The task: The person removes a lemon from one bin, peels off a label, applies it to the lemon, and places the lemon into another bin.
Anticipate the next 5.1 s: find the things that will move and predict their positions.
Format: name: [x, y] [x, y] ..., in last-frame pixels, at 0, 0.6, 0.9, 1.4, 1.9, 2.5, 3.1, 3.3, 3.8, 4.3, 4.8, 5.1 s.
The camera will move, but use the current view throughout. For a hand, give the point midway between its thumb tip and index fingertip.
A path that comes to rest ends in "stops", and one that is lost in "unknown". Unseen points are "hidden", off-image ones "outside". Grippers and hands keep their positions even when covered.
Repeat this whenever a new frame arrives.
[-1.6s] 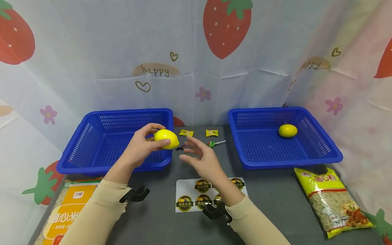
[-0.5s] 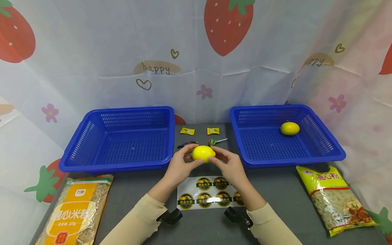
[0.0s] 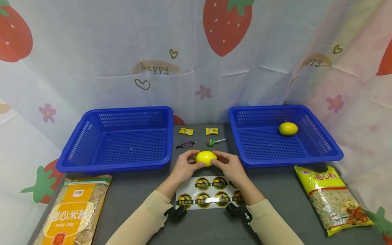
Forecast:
round black and gold sticker: [203, 184] [203, 184] [203, 184] [203, 184] [203, 184] [201, 184] [202, 183] [201, 180] [199, 178] [198, 177] [197, 173] [196, 171]
left hand: [200, 154] [200, 155] [198, 158] [196, 179] [196, 178] [196, 178] [197, 179] [196, 176] [195, 170] [195, 169] [196, 166] [196, 164]
right hand: [208, 153] [209, 153] [210, 154] [212, 163] [209, 176] [207, 176] [207, 176] [206, 176] [208, 168] [199, 155] [201, 152] [205, 153]

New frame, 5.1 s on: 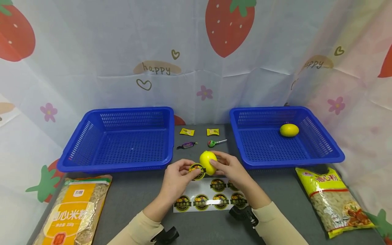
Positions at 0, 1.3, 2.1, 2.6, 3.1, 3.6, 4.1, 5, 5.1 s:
yellow lemon: [208, 163] [208, 167] [209, 168] [209, 169] [208, 171] [210, 174] stops
round black and gold sticker: [197, 171] [200, 170] [203, 170] [206, 171] [208, 171] [211, 173] stops
left hand: [196, 164] [201, 163] [202, 164] [200, 166] [201, 165] [202, 166] [202, 169] [206, 167] [206, 167]
right hand: [206, 153] [204, 159] [205, 159] [206, 159] [206, 160] [207, 162] stops

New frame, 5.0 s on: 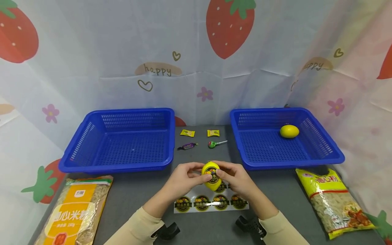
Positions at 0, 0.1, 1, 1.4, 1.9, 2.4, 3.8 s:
yellow lemon: [211, 176] [211, 176] [213, 173] [216, 168] [229, 162] [248, 154] [302, 154]
round black and gold sticker: [213, 175] [212, 175] [215, 173] [219, 169] [231, 162] [252, 153] hidden
left hand: [206, 168] [206, 168] [208, 164] [212, 161] [223, 155] [242, 148] [248, 143]
right hand: [209, 164] [210, 164] [283, 146] [314, 136] [321, 144] stops

